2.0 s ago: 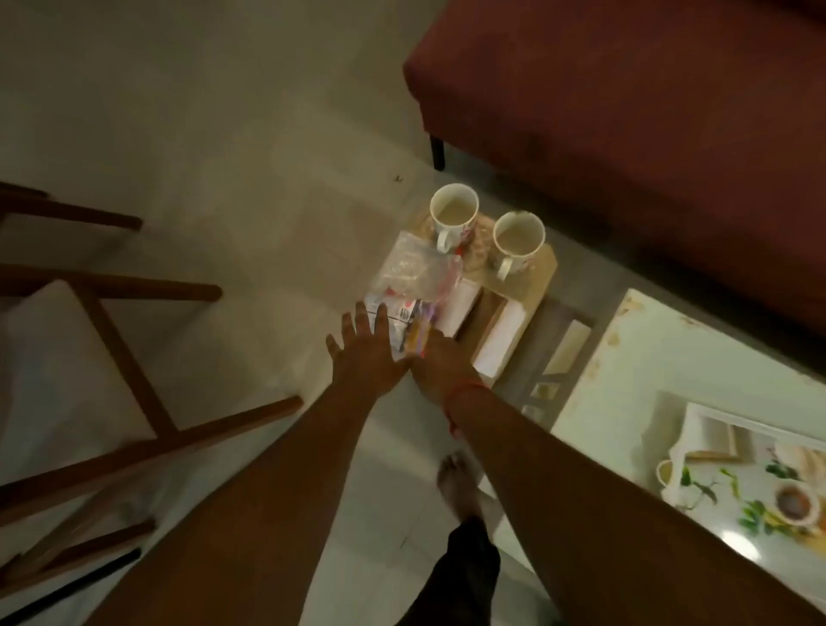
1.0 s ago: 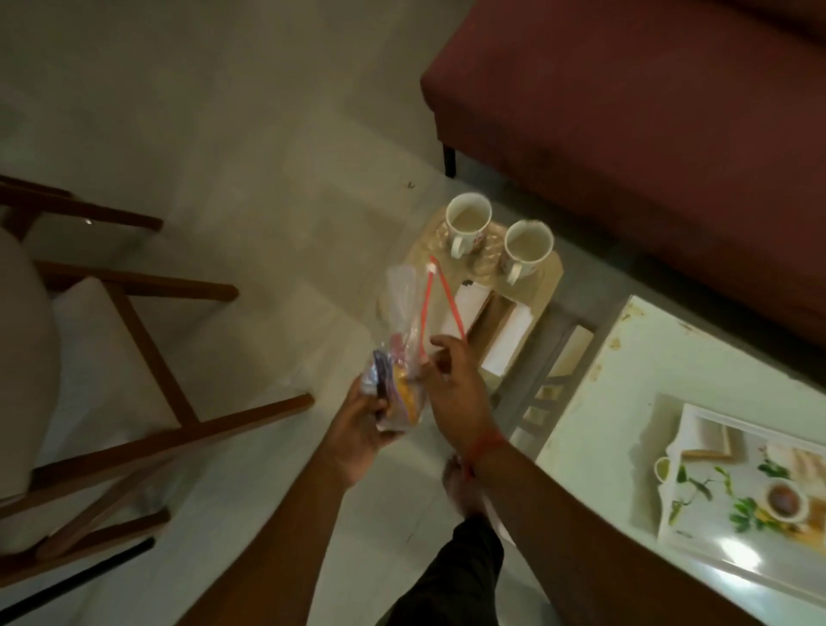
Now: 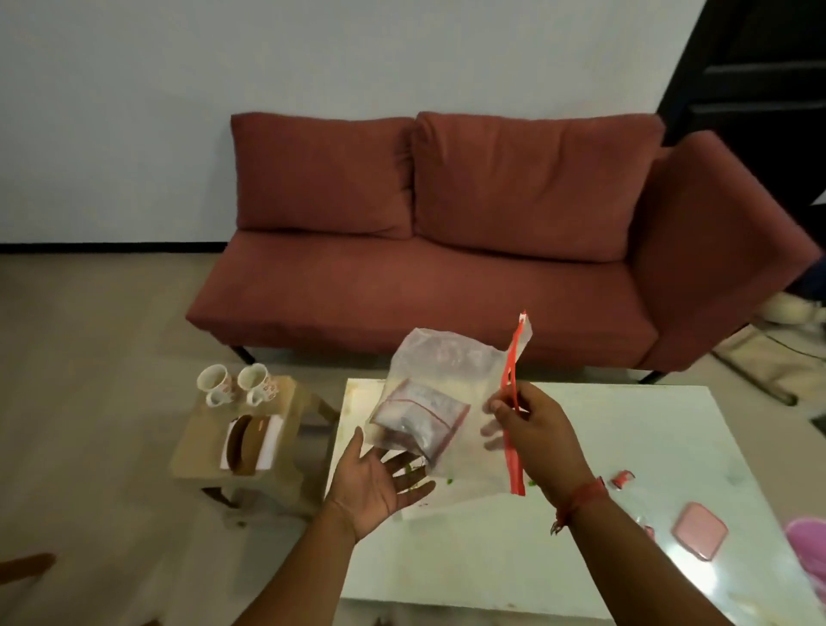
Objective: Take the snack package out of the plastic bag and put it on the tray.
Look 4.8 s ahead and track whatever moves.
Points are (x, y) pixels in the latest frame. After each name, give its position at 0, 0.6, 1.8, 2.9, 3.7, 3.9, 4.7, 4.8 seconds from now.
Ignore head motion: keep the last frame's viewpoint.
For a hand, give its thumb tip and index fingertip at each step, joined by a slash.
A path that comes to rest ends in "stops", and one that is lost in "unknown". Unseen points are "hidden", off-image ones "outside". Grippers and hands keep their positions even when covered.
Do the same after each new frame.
clear plastic bag with red zipper: (452, 407) (452, 462) (519, 447) (434, 359) (477, 367) (472, 369) (514, 410) (511, 400)
salted peanuts packet: (419, 419) (458, 500) (520, 500) (406, 426) (468, 402) (449, 411) (539, 452) (525, 446)
red and yellow snack packet: hidden hidden (550, 481) (436, 411) hidden hidden hidden hidden
left hand: (368, 428)/(409, 441) (387, 375)/(380, 338) (489, 318)/(496, 332) (379, 243)/(388, 256) (431, 239)/(441, 246) (448, 249)/(456, 252) (508, 347)/(487, 322) (478, 358)/(481, 360)
right hand: (500, 404)/(491, 409) (469, 431)/(463, 440) (508, 327)/(511, 327) (552, 355)/(556, 356) (495, 321)/(484, 343) (483, 342)/(482, 354) (527, 324)/(527, 343) (537, 328)/(540, 347)

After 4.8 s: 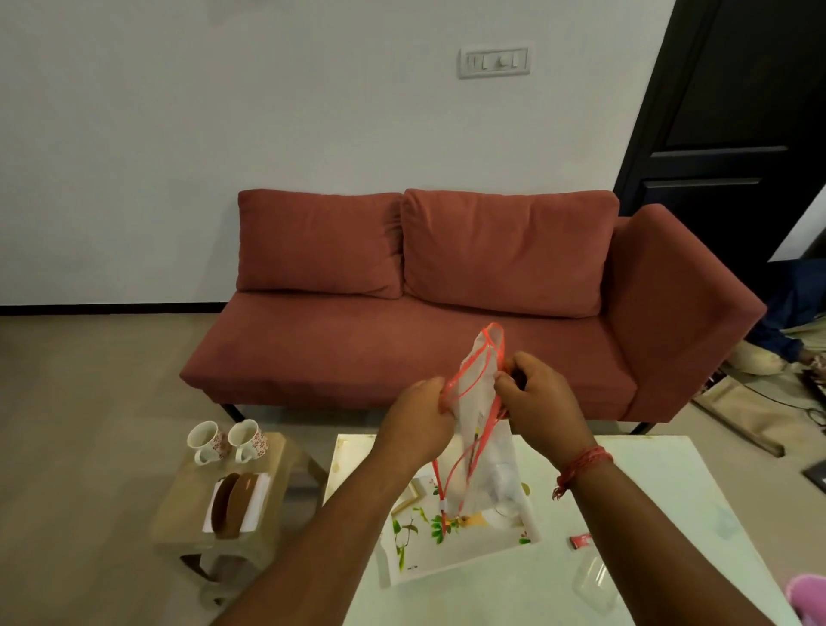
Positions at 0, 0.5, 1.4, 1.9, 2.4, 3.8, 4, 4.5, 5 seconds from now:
clear plastic bag with red zipper: (480, 439) (460, 429) (455, 423) (506, 416) (499, 423) (408, 513) (418, 525) (442, 514) (464, 514)
salted peanuts packet: (493, 481) (435, 459) (446, 459) hidden hidden hidden hidden (435, 492) (478, 472)
left hand: (451, 402)/(455, 404) (415, 380)/(429, 379) (427, 361)/(444, 360) (470, 377)/(496, 365) (454, 386)/(468, 377) (396, 461)/(400, 443) (395, 472)/(401, 451) (442, 452)/(440, 448) (440, 451)/(441, 454)
right hand: (499, 373)/(502, 389) (504, 408)/(513, 407) (477, 429)/(461, 419) (457, 440)/(449, 429) (427, 441)/(423, 425) (384, 506)/(391, 502) (399, 518)/(398, 513) (447, 475)/(423, 467) (493, 457)/(469, 450)

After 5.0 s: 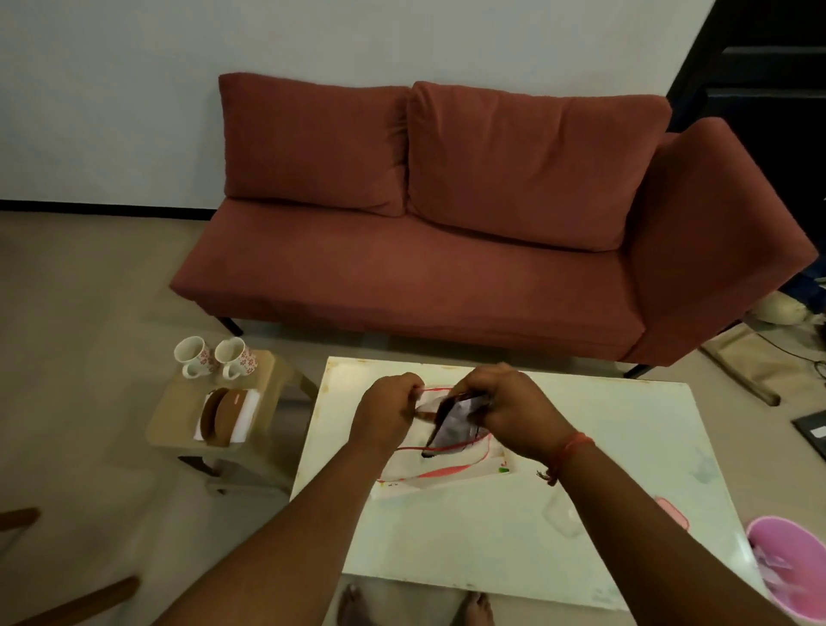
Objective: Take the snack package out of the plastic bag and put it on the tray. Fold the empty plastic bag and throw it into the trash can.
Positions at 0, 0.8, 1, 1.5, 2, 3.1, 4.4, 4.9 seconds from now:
clear plastic bag with red zipper: (439, 458) (394, 464) (395, 471) (390, 479) (380, 416) (419, 372) (484, 350) (483, 320)
salted peanuts packet: (456, 423) (482, 445) (462, 441) (447, 443) stops
red and yellow snack packet: hidden (486, 476) (462, 465) hidden hidden (468, 458) stops
left hand: (420, 393)/(422, 396) (361, 431)/(364, 435) (363, 438)/(364, 441) (373, 436)/(379, 444) (289, 301)/(331, 319) (392, 350)/(397, 343) (429, 309)/(438, 316) (387, 306)/(399, 296)
right hand: (474, 409)/(449, 399) (485, 439)/(487, 436) (466, 438)/(467, 431) (449, 456)/(444, 419) (418, 395)/(415, 392) (481, 308)/(470, 313) (549, 293)/(550, 273) (581, 297)/(576, 287)

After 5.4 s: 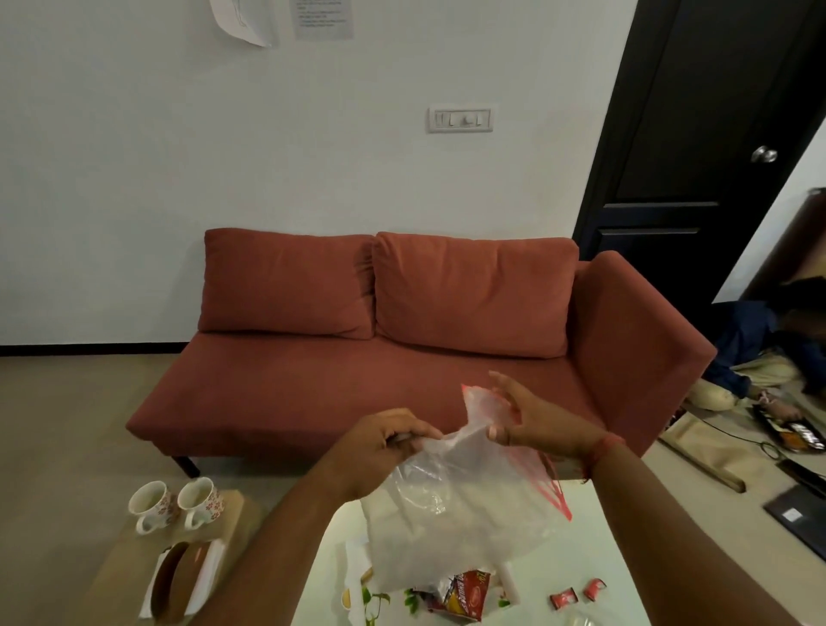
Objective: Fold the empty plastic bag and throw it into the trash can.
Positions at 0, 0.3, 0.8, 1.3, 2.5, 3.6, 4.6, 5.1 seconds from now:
clear plastic bag with red zipper: (458, 497) (468, 500) (474, 445) (485, 420) (618, 455) (522, 471) (514, 477) (530, 502)
left hand: (419, 444)/(441, 437) (412, 432)/(428, 417) (450, 424)/(434, 439) (435, 391)/(445, 387) (514, 452)/(546, 458) (495, 433)/(489, 419) (459, 440)/(479, 435) (490, 446)/(492, 453)
right hand: (481, 436)/(485, 376) (496, 424)/(488, 396) (488, 363)/(472, 344) (531, 430)/(513, 420) (654, 378)/(636, 358) (554, 458)/(542, 429) (540, 468)/(527, 437) (561, 491)/(535, 456)

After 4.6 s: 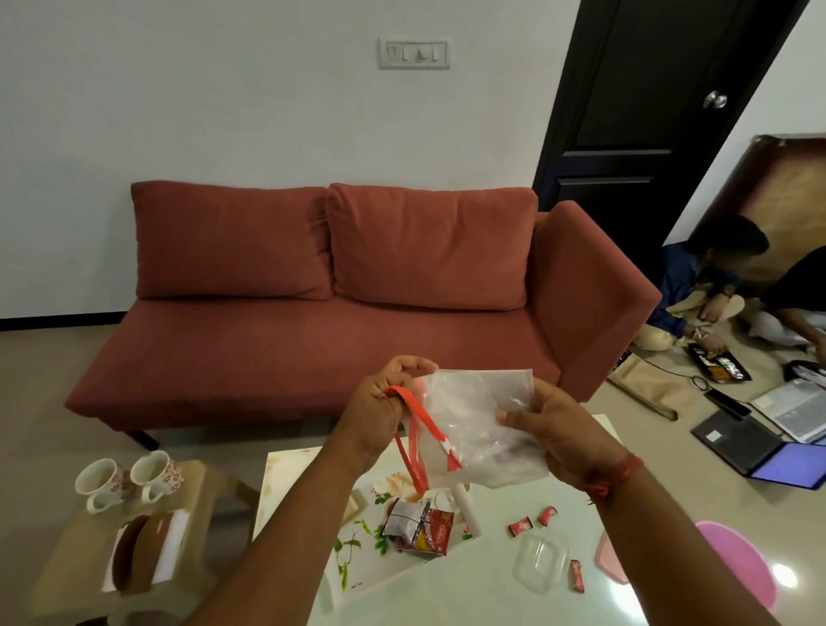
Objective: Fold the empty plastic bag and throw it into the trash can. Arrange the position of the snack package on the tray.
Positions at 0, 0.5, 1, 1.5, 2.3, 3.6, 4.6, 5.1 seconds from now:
clear plastic bag with red zipper: (471, 428) (487, 450) (579, 506) (728, 527) (719, 552) hidden hidden hidden
salted peanuts packet: (405, 520) (405, 520) (405, 520) (405, 520) (405, 520) (405, 520) (434, 468) (421, 477)
left hand: (416, 396)/(435, 391) (447, 400)/(450, 406) (557, 496)/(547, 463) (681, 503)/(651, 498) (662, 522)/(658, 514) (385, 553)/(362, 526) (391, 550)/(371, 526) (410, 497)/(408, 503)
right hand: (496, 417)/(484, 389) (516, 438)/(492, 406) (603, 516)/(597, 503) (757, 545)/(755, 533) (729, 582)/(730, 562) (436, 525)/(424, 492) (437, 460)/(436, 462) (433, 488)/(428, 485)

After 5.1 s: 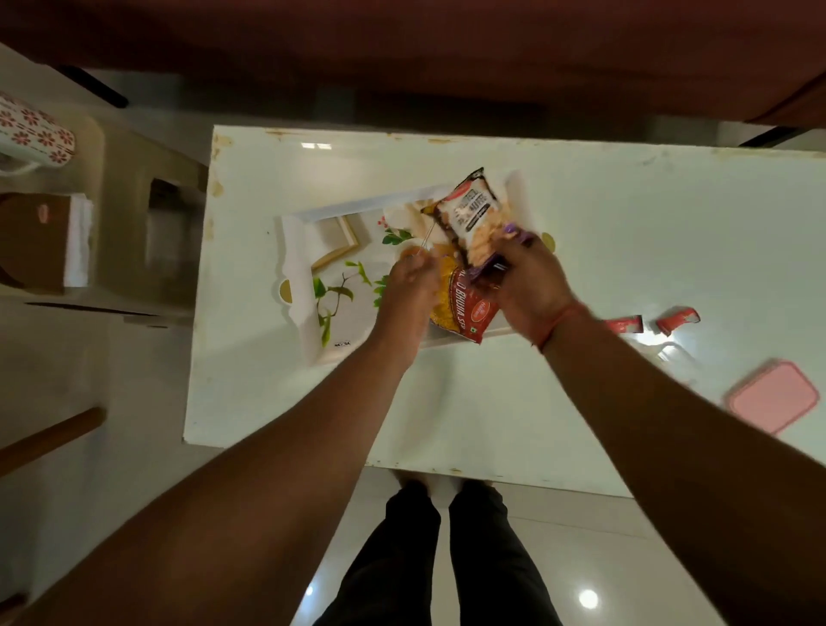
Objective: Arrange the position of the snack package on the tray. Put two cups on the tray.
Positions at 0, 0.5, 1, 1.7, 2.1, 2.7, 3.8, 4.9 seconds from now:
salted peanuts packet: (470, 219) (479, 252) (499, 212) (507, 210) (507, 210) (507, 210) hidden hidden
red and yellow snack packet: (465, 303) (465, 303) (468, 294) (478, 300) (510, 285) (522, 281) hidden hidden
left hand: (439, 254)/(435, 259) (485, 267)/(472, 229) (443, 314)/(429, 299) (463, 320)/(461, 314) (481, 314)/(477, 301) (484, 329)/(484, 278) (65, 305)/(29, 248) outside
right hand: (488, 245)/(480, 236) (490, 252)/(486, 229) (508, 209)/(525, 204) (500, 281)/(510, 282) (544, 266)/(546, 269) (555, 262)/(561, 260) (101, 297)/(141, 243) outside

